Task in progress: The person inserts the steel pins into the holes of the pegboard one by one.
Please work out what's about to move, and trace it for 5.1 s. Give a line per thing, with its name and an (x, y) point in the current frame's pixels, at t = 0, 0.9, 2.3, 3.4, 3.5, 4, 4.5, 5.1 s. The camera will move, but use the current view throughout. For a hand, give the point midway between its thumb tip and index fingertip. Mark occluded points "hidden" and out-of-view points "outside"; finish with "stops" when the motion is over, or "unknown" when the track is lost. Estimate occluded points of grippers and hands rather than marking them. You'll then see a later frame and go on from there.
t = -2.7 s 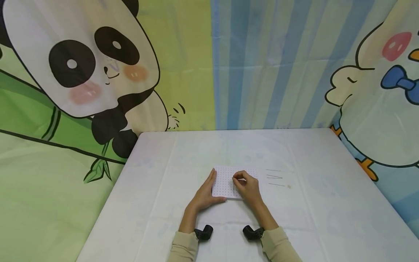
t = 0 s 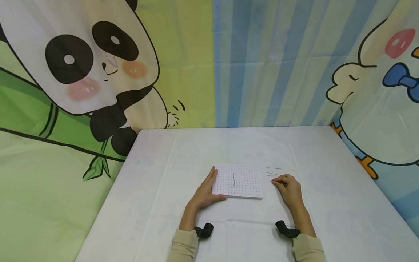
thin steel pin: (278, 182) (274, 175) (234, 176) stops
right hand: (273, 182) (273, 176) (234, 174) (233, 174) (233, 174) (242, 169) (266, 170) (273, 176)

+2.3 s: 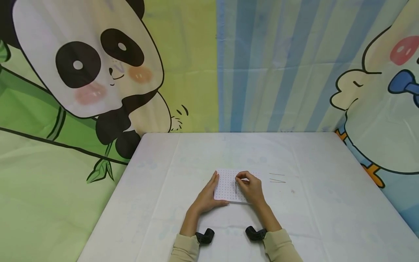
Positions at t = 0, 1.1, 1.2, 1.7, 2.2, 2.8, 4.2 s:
right hand: (236, 179) (235, 179) (235, 179) (244, 174) (268, 176) (275, 181) (275, 179)

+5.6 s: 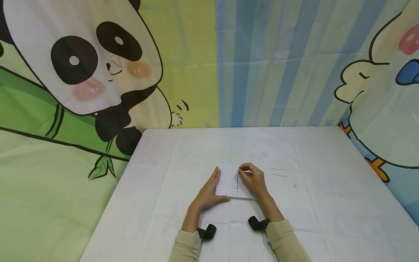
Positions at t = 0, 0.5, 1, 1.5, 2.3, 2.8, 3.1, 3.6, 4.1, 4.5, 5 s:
thin steel pin: (280, 175) (280, 175) (280, 175) (280, 175) (280, 175) (280, 175) (280, 175) (277, 174) (276, 168) (263, 164) (243, 168)
right hand: (238, 170) (237, 172) (236, 173) (237, 172) (260, 169) (275, 173) (275, 174) (275, 174) (275, 167) (262, 164) (243, 167)

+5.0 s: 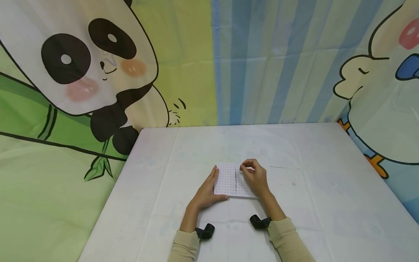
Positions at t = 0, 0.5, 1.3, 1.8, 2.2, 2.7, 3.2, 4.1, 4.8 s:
thin steel pin: (278, 167) (278, 167) (278, 167) (278, 167) (278, 167) (278, 167) (278, 167) (275, 168) (258, 158)
right hand: (241, 166) (235, 166) (234, 169) (240, 166) (264, 163) (276, 165) (274, 167) (275, 167) (259, 158)

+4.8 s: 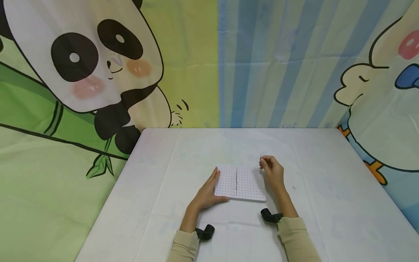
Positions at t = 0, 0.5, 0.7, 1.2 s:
thin steel pin: (261, 159) (239, 166) (237, 167) (237, 169)
right hand: (260, 160) (239, 165) (237, 167) (236, 167)

